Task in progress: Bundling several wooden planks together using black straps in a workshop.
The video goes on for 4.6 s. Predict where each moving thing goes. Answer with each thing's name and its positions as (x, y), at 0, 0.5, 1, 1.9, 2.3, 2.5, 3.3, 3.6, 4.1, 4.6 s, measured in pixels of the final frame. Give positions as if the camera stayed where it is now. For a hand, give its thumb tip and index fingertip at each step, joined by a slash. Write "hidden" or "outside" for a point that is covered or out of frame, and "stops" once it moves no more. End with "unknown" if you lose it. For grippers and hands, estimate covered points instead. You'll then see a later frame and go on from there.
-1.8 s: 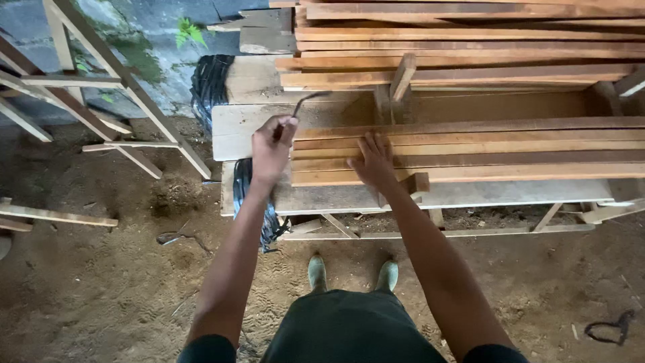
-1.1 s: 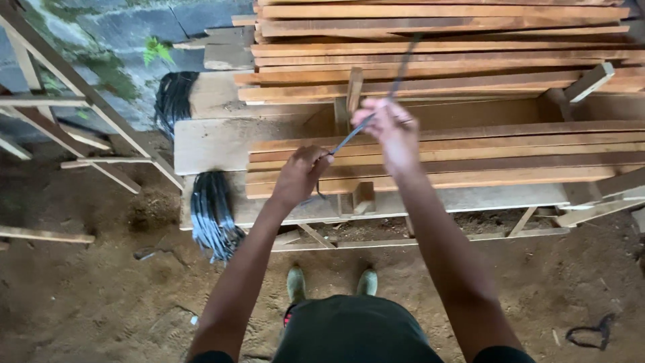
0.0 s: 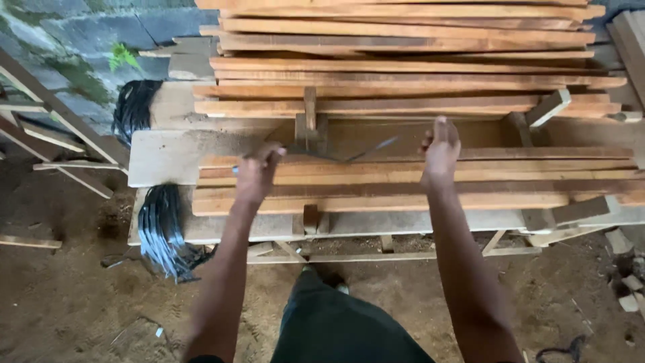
black plastic strap: (345, 160) (321, 143) (370, 133) (446, 166) (447, 167) (449, 167) (438, 164) (436, 163) (442, 168) (427, 159)
left hand: (284, 150)/(282, 151) (308, 141)/(309, 139) (306, 135)/(303, 134) (381, 175)/(370, 151) (378, 170)/(370, 152) (377, 172)/(369, 152) (382, 244)/(391, 232) (375, 230)/(382, 214) (380, 209)/(375, 206) (380, 209)/(374, 209)
right hand: (445, 123)/(450, 131) (329, 151)/(328, 144) (381, 139)/(377, 137) (402, 145)/(405, 146) (400, 145)/(403, 148) (398, 145)/(403, 151) (391, 147)/(385, 145) (388, 151)/(385, 155) (385, 150)/(382, 150) (377, 144)/(383, 151)

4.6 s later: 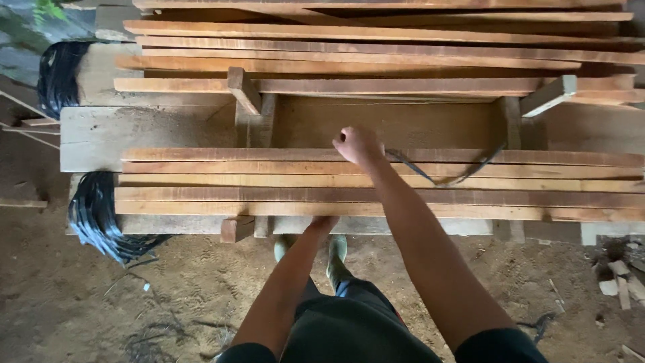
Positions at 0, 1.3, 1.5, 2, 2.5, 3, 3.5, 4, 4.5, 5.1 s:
black plastic strap: (399, 157) (355, 165) (337, 174) (301, 190) (283, 189) (288, 180) (298, 208) (294, 198) stops
left hand: (345, 208)/(339, 206) (326, 240)/(330, 230) (306, 245)/(313, 242) (262, 296)/(276, 293) (273, 283)/(288, 274) (299, 224)/(302, 222) (310, 176)/(299, 180) (299, 171)/(293, 175) (299, 171)/(293, 171) (297, 169)/(296, 165)
right hand: (339, 140)/(346, 148) (353, 198)/(351, 189) (326, 196)/(332, 190) (303, 188)/(307, 183) (288, 206)/(285, 196) (295, 214)/(306, 217) (300, 142)/(304, 143) (305, 145)/(301, 148) (295, 157)/(300, 150) (297, 166)/(297, 162)

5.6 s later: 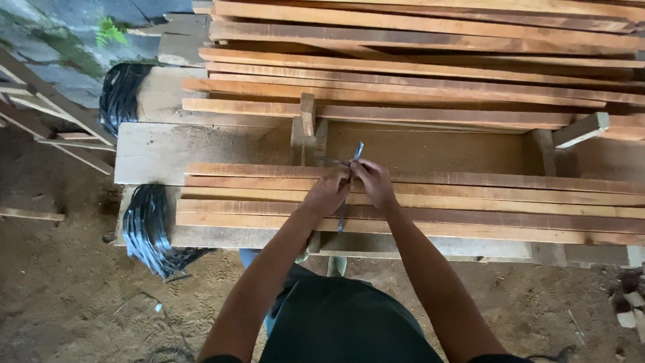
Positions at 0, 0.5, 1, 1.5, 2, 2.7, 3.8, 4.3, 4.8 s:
left hand: (354, 187)/(346, 180) (346, 183)/(347, 185) (347, 177)/(343, 190) (351, 182)/(347, 197) (352, 173)/(344, 185) (332, 184)/(331, 171) (341, 186)/(329, 193) (340, 174)/(337, 178) (339, 181)/(332, 185)
right hand: (352, 166)/(350, 165) (360, 169)/(360, 166) (363, 174)/(361, 171) (358, 173)/(356, 174) (355, 171)/(352, 165) (355, 156)/(354, 155) (357, 154)/(356, 159) (350, 159)/(353, 163) (347, 168)/(350, 170)

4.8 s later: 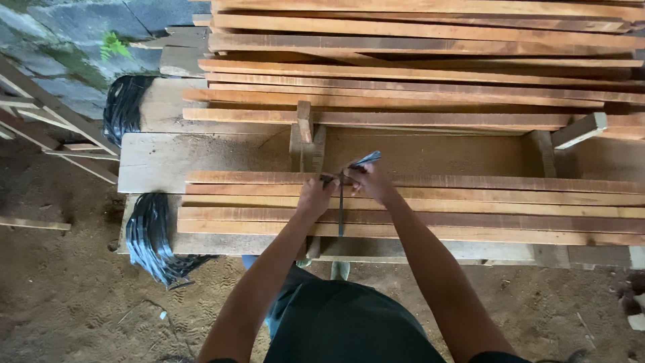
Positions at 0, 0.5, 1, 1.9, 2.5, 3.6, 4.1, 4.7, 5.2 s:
left hand: (338, 184)/(331, 188) (337, 194)/(335, 188) (339, 179)/(322, 186) (338, 153)/(344, 168) (338, 165)/(342, 176) (336, 177)/(342, 183) (337, 154)/(340, 162) (334, 174)/(340, 181) (333, 165)/(336, 172)
right hand: (345, 171)/(349, 173) (349, 161)/(347, 169) (343, 158)/(348, 164) (364, 145)/(367, 156) (349, 137)/(348, 149) (347, 157)/(347, 163) (351, 139)/(349, 147) (347, 149)/(349, 154) (346, 147)/(349, 150)

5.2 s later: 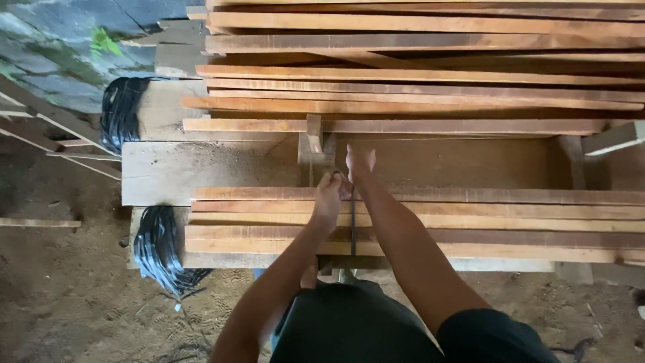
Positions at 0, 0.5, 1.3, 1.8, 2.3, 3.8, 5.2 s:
left hand: (337, 177)/(341, 184) (347, 186)/(353, 190) (345, 180)/(350, 188) (346, 186)/(352, 193) (346, 176)/(351, 187) (349, 180)/(355, 187) (345, 184)/(343, 192)
right hand: (350, 148)/(353, 151) (351, 146)/(351, 159) (355, 144)/(355, 155) (349, 147)/(348, 157) (352, 144)/(355, 150) (361, 153)/(359, 158) (345, 148)/(340, 160)

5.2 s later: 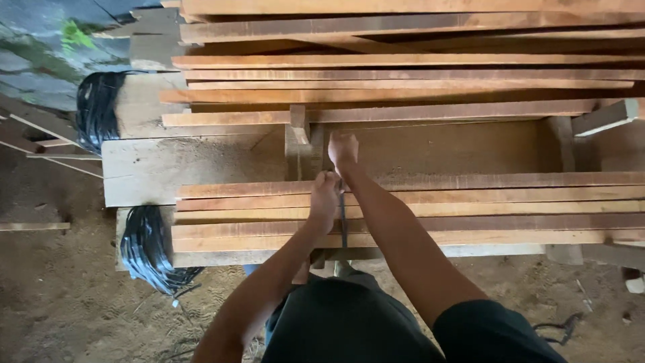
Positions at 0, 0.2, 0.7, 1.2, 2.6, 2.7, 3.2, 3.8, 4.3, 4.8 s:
left hand: (335, 174)/(334, 182) (328, 178)/(330, 183) (332, 173)/(337, 181) (326, 150)/(330, 153) (334, 169)/(332, 171) (337, 169)/(336, 172) (346, 175)/(344, 165) (348, 176)/(343, 171) (342, 177)/(344, 169) (347, 176)/(339, 172)
right hand: (335, 137)/(331, 150) (333, 144)/(331, 156) (339, 146)/(342, 155) (348, 172)/(346, 182) (351, 184)/(345, 201) (363, 179)/(357, 203) (364, 170)/(352, 180) (328, 142)/(327, 158) (345, 175)/(346, 170) (347, 178)/(344, 175)

